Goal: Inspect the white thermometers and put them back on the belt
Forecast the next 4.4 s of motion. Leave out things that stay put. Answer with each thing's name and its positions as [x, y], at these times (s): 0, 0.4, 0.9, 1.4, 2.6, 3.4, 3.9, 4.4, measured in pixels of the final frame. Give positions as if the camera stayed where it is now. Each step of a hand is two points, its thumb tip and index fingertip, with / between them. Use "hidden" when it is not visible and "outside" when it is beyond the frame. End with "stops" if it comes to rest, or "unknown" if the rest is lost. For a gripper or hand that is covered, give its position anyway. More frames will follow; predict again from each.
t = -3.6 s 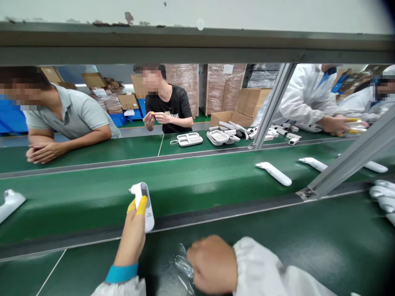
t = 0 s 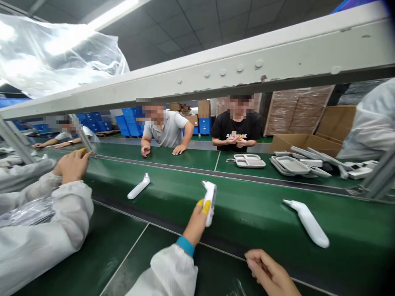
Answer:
white ear thermometer: [209, 201] [281, 234] [292, 241] [281, 241] [218, 198] [316, 235] stops
white ear thermometer: [139, 187] [139, 187] [139, 187] [139, 187] [139, 187] [234, 232] [248, 240] [254, 242]
left hand: [206, 200]/[208, 201] [237, 226]/[243, 229] [246, 235]/[245, 230] [242, 232]/[241, 229] [213, 202]/[205, 197] [232, 220]/[240, 231] [243, 236]/[242, 229] [245, 238]/[243, 230]
right hand: [246, 259]/[244, 264] [244, 233]/[250, 238] [248, 236]/[256, 241] [246, 242]/[256, 240] outside [244, 241]/[242, 240] [245, 243]/[257, 245] [244, 242]/[257, 246]

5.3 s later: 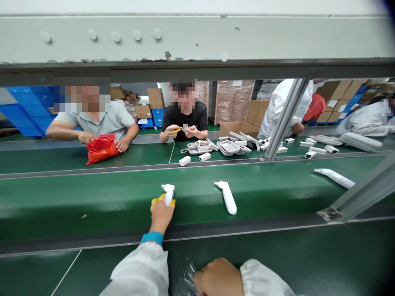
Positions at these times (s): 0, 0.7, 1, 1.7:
white ear thermometer: [169, 195] [179, 208] stops
left hand: [171, 201]/[167, 195] [159, 210]/[160, 202] [162, 211]/[164, 203] [164, 213]/[167, 204]
right hand: outside [196, 253]/[204, 263] unknown

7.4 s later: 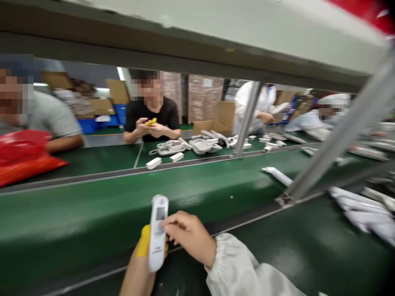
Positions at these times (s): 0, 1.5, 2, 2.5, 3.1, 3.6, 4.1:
white ear thermometer: [158, 232] [158, 233] [115, 212] [130, 219] stops
white ear thermometer: hidden outside outside outside outside [132, 262] [156, 257]
left hand: [151, 226]/[162, 228] [156, 240]/[156, 224] [123, 220]/[116, 213] [106, 226]/[102, 220] [14, 243]/outside [147, 235]/[160, 229] [160, 242]/[163, 228]
right hand: [160, 230]/[157, 231] [168, 239]/[167, 244] outside [162, 260]/[172, 268] [162, 267]/[170, 276] [157, 242]/[161, 241] [158, 247]/[170, 241]

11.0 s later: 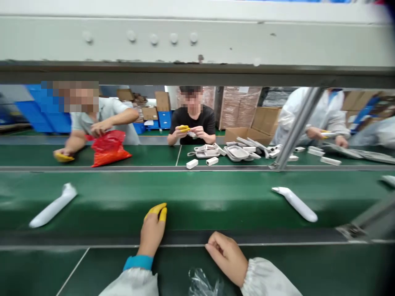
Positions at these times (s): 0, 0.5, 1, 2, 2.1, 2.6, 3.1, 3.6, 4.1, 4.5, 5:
white ear thermometer: [54, 206] [54, 206] [54, 206] [165, 211] [180, 218] [209, 222] [210, 221] [210, 217] [173, 199] [176, 212] [176, 212]
left hand: [162, 211]/[163, 205] [161, 213]/[164, 207] [162, 214]/[161, 206] [164, 208]/[170, 209] [175, 215]/[183, 218] [193, 228]/[193, 217] [192, 226]/[194, 216] [191, 223]/[189, 211] [175, 205]/[169, 198] [164, 210]/[165, 201] [130, 205]/[122, 198]
right hand: [207, 244]/[211, 252] [206, 247]/[213, 257] [207, 250]/[213, 258] [196, 232]/[193, 234] [194, 227]/[190, 228] [192, 228]/[203, 227] [193, 228]/[203, 225] [209, 223]/[207, 225] outside [201, 241]/[206, 254] [202, 244]/[207, 257]

